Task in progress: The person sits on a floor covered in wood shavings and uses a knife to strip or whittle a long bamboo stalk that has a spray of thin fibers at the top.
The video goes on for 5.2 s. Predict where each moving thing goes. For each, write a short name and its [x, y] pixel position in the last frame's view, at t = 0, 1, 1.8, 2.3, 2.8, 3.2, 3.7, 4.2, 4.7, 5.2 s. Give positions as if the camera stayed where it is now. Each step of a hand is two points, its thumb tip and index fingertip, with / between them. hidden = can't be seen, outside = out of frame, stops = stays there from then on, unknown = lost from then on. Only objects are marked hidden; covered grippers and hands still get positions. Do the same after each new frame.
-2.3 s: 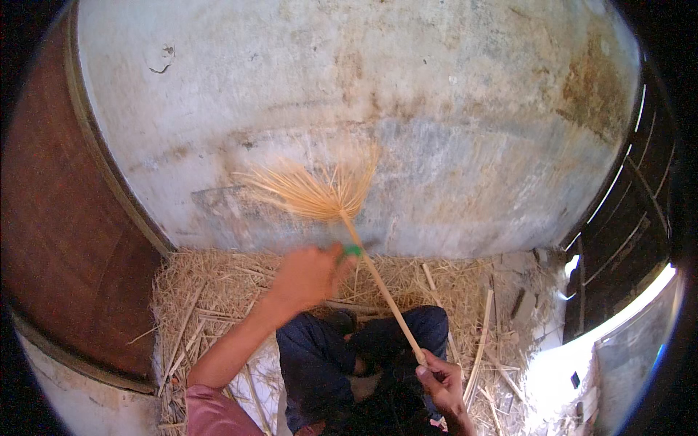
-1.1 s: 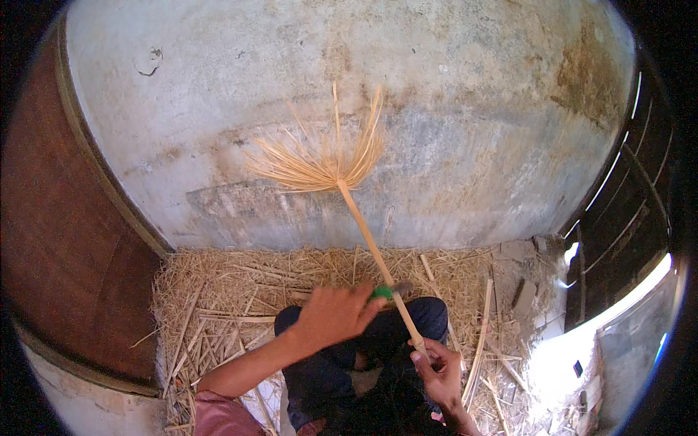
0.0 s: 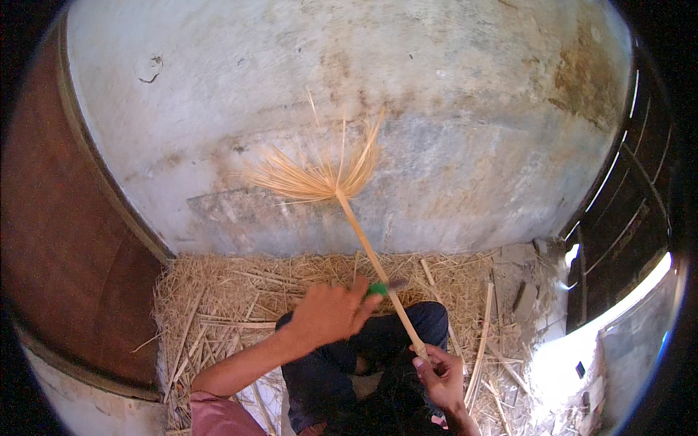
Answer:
bamboo stalk with a spray of shaved fibers: [349, 213] [348, 240] [359, 276] [369, 285] [385, 297] [386, 294] [387, 302] [384, 297] [380, 263] [381, 255]
green utility knife: [376, 289] [323, 225] [334, 286] [346, 298] [367, 329] [375, 338] [373, 340] [365, 332] [359, 290] [401, 318]
left hand: [375, 296]/[357, 286] [330, 234]/[315, 229] [364, 283]/[359, 286] [372, 294]/[368, 292] [389, 308]/[379, 307] [388, 314]/[377, 298] [390, 312]/[387, 301] [386, 308]/[385, 298] [380, 288]/[378, 287] [402, 326]/[392, 315]
right hand: [414, 362]/[413, 352] [418, 369]/[412, 362] [434, 374]/[426, 373] [427, 375]/[421, 372] [404, 316]/[410, 300] [388, 306]/[395, 292] [420, 291]/[419, 292] [466, 274]/[486, 247] [421, 348]/[410, 345] [423, 340]/[416, 339]

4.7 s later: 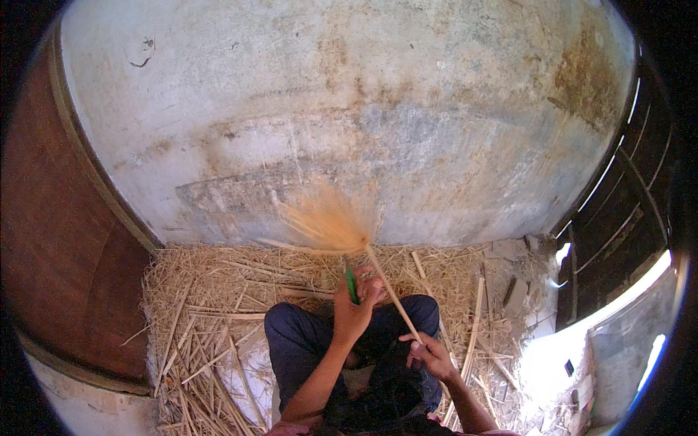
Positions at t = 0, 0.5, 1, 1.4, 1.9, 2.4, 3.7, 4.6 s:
bamboo stalk with a spray of shaved fibers: [372, 255] [374, 247] [374, 244] [378, 241] [373, 246] [378, 244] [378, 247] [381, 240]
green utility knife: [351, 283] [393, 312] [394, 309] [403, 323] [390, 306] [381, 284] [375, 275] [331, 276]
left hand: [372, 281]/[370, 281] [394, 321]/[384, 309] [396, 320]/[382, 308] [403, 332]/[388, 321] [393, 317]/[376, 308] [385, 295]/[368, 286] [378, 285]/[361, 275] [356, 279]/[343, 288]
right hand: [413, 343]/[402, 339] [416, 336]/[408, 334] [421, 338]/[413, 341] [421, 339]/[414, 341] [418, 345]/[415, 348] [420, 343]/[416, 350] [421, 349]/[419, 356] [422, 340]/[417, 345]

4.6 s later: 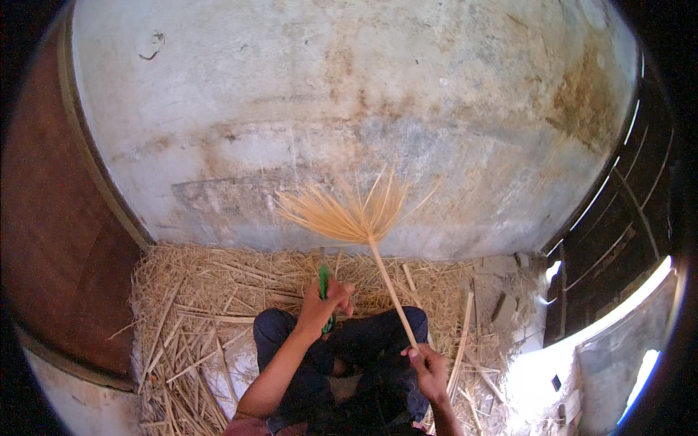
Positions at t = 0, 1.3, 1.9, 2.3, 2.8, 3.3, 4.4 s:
bamboo stalk with a spray of shaved fibers: [375, 251] [381, 256] [387, 257] [382, 273] [379, 277] [396, 286] [390, 307]
green utility knife: [324, 283] [312, 263] [323, 272] [327, 279] [337, 284] [342, 310] [365, 324]
left hand: [349, 288]/[336, 296] [343, 264]/[332, 261] [360, 277]/[339, 274] [364, 266]/[360, 256] [363, 269]/[360, 263] [356, 286]/[356, 276] [395, 318]/[392, 298]
right hand: [411, 351]/[406, 356] [420, 353]/[421, 348] [422, 353]/[423, 346] [420, 357]/[422, 349] [418, 358]/[420, 352] [421, 358]/[424, 351] [411, 352]/[421, 337]

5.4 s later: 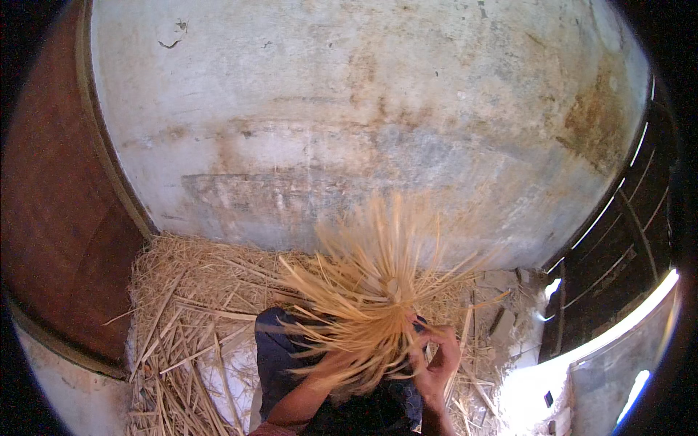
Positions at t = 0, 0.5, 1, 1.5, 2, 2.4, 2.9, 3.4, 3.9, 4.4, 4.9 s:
bamboo stalk with a spray of shaved fibers: [404, 311] [404, 314] [487, 286] [521, 255] [461, 268] [429, 285] [412, 309] [407, 314] [441, 285] [445, 287] [439, 279]
green utility knife: hidden hidden [371, 299] [376, 305] [324, 317] [318, 310] [342, 303] [343, 303] [346, 305] [344, 309] [350, 313]
left hand: [395, 323]/[400, 310] [390, 329]/[390, 311] [406, 310]/[392, 310] [409, 330]/[401, 311] [353, 327]/[342, 320] [341, 316]/[333, 308] [360, 312]/[352, 299] [359, 309]/[352, 298] [358, 306]/[354, 294] [365, 318]/[354, 310] [372, 321]/[367, 313]
right hand: [405, 347]/[421, 337] [397, 322]/[446, 289] [487, 284]/[515, 269] [535, 255]/[536, 241] [444, 273]/[435, 258] [411, 291]/[402, 282] [400, 300]/[395, 287] [402, 300]/[401, 285] [415, 292]/[419, 272] [421, 288]/[428, 265] [413, 297]/[420, 286]

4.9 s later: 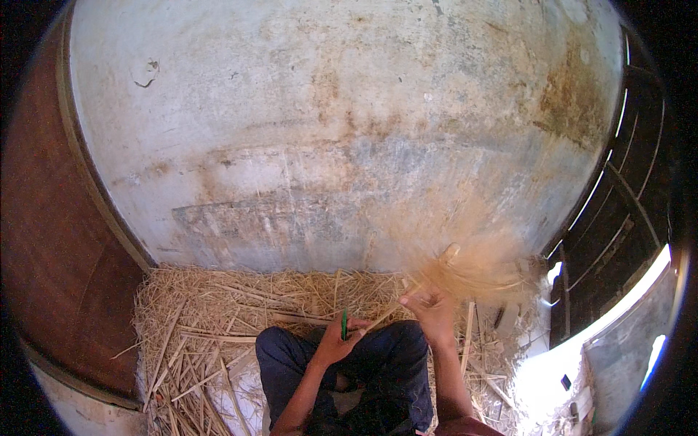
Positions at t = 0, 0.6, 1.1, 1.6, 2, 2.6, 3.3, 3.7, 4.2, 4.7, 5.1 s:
bamboo stalk with a spray of shaved fibers: [426, 282] [408, 278] [391, 285] [399, 299] [415, 297] [402, 302] [414, 294] [417, 309] [389, 300] [378, 224] [316, 190]
green utility knife: [344, 325] [362, 329] [359, 333] [368, 333] [374, 340] [378, 346] [376, 346] [377, 350] [363, 342] [348, 300] [334, 278]
left hand: [366, 331]/[361, 323] [389, 343]/[377, 332] [375, 340]/[366, 321] [375, 341]/[368, 321] [377, 345]/[372, 333] [375, 360]/[383, 339] [373, 357]/[373, 346] [376, 359]/[376, 345] [366, 346]/[360, 337] [371, 302]/[362, 298] [372, 284]/[348, 289]
right hand: [401, 303]/[407, 291] [388, 301]/[392, 301] [375, 303]/[378, 282] [370, 322]/[377, 304] [399, 292]/[416, 263] [395, 332]/[384, 279] [411, 286]/[416, 252] [457, 293]/[468, 216] [570, 275]/[580, 239] [401, 340]/[410, 317] [395, 346]/[398, 337]

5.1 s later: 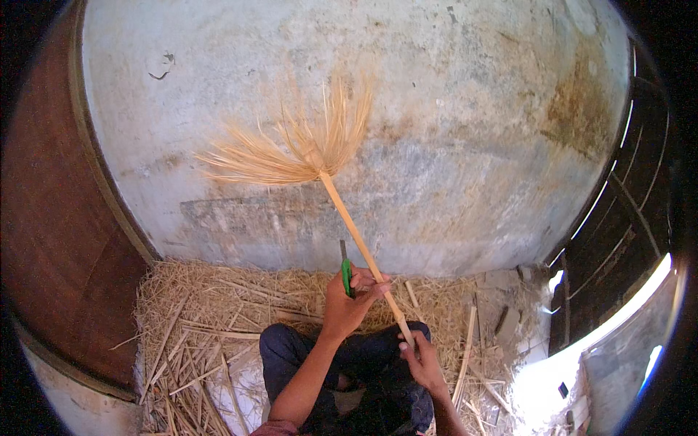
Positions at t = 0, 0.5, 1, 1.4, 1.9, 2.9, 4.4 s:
bamboo stalk with a spray of shaved fibers: [330, 190] [362, 207] [357, 209] [353, 211] [357, 213] [362, 186] [360, 184]
green utility knife: [346, 276] [389, 320] [382, 320] [378, 310] [378, 301] [387, 314] [386, 300]
left hand: [382, 283]/[359, 287] [389, 328]/[380, 316] [383, 327]/[374, 313] [379, 317]/[366, 306] [381, 310]/[369, 297] [388, 324]/[384, 306] [391, 309]/[382, 291]
right hand: [400, 346]/[403, 337] [414, 358]/[405, 366] [417, 362]/[408, 373] [418, 366]/[412, 378] [417, 368]/[412, 381] [424, 366]/[417, 374] [420, 370]/[415, 376]

